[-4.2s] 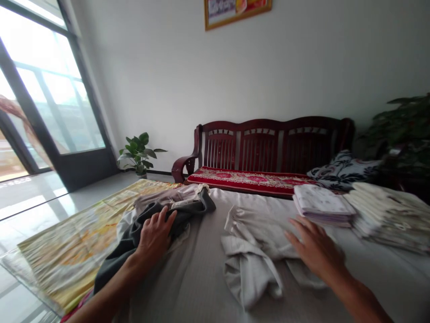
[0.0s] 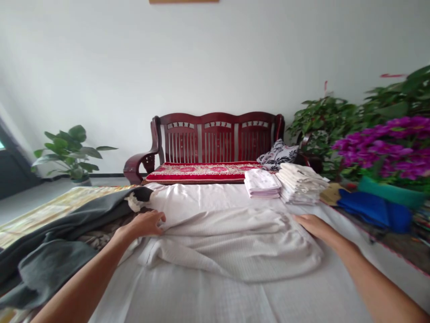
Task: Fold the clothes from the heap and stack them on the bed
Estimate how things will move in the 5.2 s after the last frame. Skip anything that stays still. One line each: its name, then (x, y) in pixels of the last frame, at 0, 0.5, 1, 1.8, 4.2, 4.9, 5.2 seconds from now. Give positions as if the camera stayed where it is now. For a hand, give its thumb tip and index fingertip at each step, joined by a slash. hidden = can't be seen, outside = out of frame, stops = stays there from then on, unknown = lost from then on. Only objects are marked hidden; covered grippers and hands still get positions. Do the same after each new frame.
light gray ribbed pants: (232, 242) (230, 240) (230, 239) (234, 238) (224, 238) (221, 235) (227, 234)
left hand: (159, 232)/(164, 223) (158, 203)/(156, 207) (164, 199)/(164, 196) (209, 226)/(219, 221) (211, 203)/(212, 209) (181, 204)/(180, 198) (176, 200)/(175, 199)

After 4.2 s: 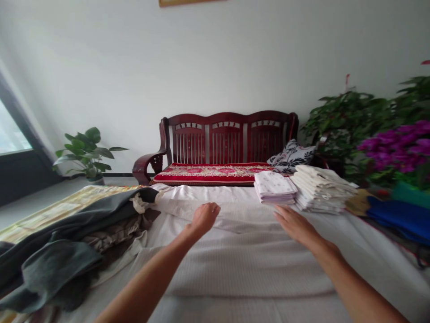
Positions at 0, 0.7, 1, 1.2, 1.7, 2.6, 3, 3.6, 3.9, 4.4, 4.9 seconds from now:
light gray ribbed pants: (232, 247) (228, 242) (235, 242) (237, 242) (236, 242) (236, 246) (240, 251) (233, 245) (231, 245) stops
left hand: (218, 207)/(219, 214) (186, 207)/(185, 200) (181, 202)/(181, 201) (180, 199)/(180, 201) (180, 194)/(180, 197) (225, 227)/(226, 230) (236, 234)/(238, 236) (264, 278)/(269, 255) (276, 304)/(278, 266) (272, 310)/(276, 272) (249, 308)/(249, 266)
right hand: (276, 214)/(273, 207) (270, 221)/(269, 210) (298, 212)/(295, 210) (298, 215)/(302, 217) (299, 211)/(303, 214) (269, 277)/(271, 275) (271, 298)/(276, 306) (333, 298)/(332, 306) (317, 261)/(308, 260) (312, 253)/(309, 237) (282, 251)/(277, 234)

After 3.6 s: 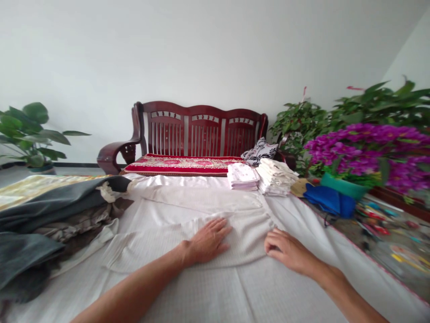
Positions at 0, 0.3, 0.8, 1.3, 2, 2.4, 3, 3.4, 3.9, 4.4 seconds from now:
left hand: (228, 246)/(234, 229) (236, 263)/(240, 236) (232, 268)/(237, 241) (214, 268)/(217, 239) (150, 246)/(152, 229) (168, 245)/(170, 227) (190, 247)/(202, 235) (240, 271)/(244, 243) (239, 293)/(248, 263) (238, 299)/(246, 263)
right hand: (273, 252)/(272, 257) (266, 228)/(261, 229) (265, 225)/(265, 214) (244, 226)/(242, 214) (243, 225)/(242, 212) (274, 217)/(275, 213) (278, 216)/(279, 217) (280, 214)/(279, 216) (283, 217)/(286, 217) (249, 228)/(247, 215)

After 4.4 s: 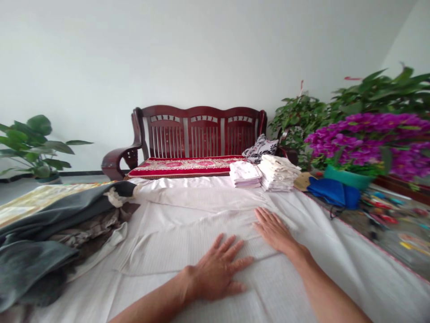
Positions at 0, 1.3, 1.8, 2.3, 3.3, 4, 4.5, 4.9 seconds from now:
light gray ribbed pants: (205, 223) (209, 222) (210, 223) (212, 223) (214, 203) (215, 199) (213, 193) (217, 211)
left hand: (248, 294)/(254, 258) (172, 192)/(168, 186) (147, 244)/(151, 241) (124, 261)/(136, 258) (159, 189)/(159, 190) (149, 189)/(150, 188) (140, 197)/(143, 196) (140, 214)/(144, 214)
right hand: (254, 225)/(251, 212) (242, 198)/(243, 191) (275, 222)/(271, 223) (291, 240)/(285, 240) (255, 188)/(258, 194) (268, 196)/(267, 194) (284, 196)/(277, 195) (282, 218)/(276, 217)

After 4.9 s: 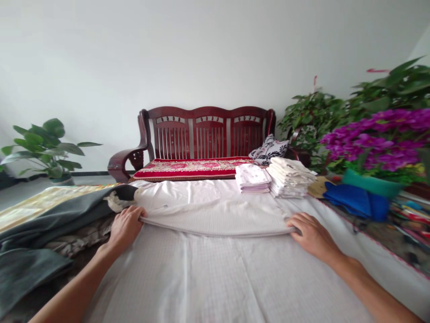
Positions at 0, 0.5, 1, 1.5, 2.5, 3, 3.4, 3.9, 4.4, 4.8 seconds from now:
left hand: (139, 220)/(144, 219) (181, 215)/(193, 213) (202, 226)/(205, 212) (165, 219)/(165, 211) (232, 193)/(223, 203) (230, 199)/(227, 203) (224, 198)/(224, 195) (245, 218)/(245, 206) (235, 223)/(235, 209) (170, 217)/(170, 207)
right hand: (295, 230)/(288, 228) (262, 209)/(252, 206) (248, 223)/(247, 209) (268, 211)/(264, 205) (264, 213)/(264, 206) (264, 213)/(264, 206) (266, 215)/(270, 203) (277, 214)/(281, 202) (255, 221)/(253, 209) (256, 223)/(253, 212)

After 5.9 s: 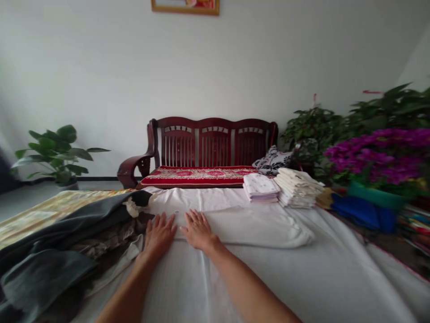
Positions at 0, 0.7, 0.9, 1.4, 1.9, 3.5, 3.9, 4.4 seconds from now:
light gray ribbed pants: (228, 226) (228, 226) (228, 226) (227, 227) (225, 227) hidden (249, 226) (259, 223)
left hand: (175, 226)/(174, 215) (174, 226)/(173, 215) (173, 225)/(173, 214) (179, 229)/(180, 217) (184, 230)/(186, 217) unknown
right hand: (183, 226)/(188, 213) (288, 220)/(289, 212) (297, 219)/(305, 217) (299, 221)/(300, 218) (233, 226)/(234, 212) (260, 229)/(252, 222) (229, 223)/(225, 226) (229, 214)/(226, 210)

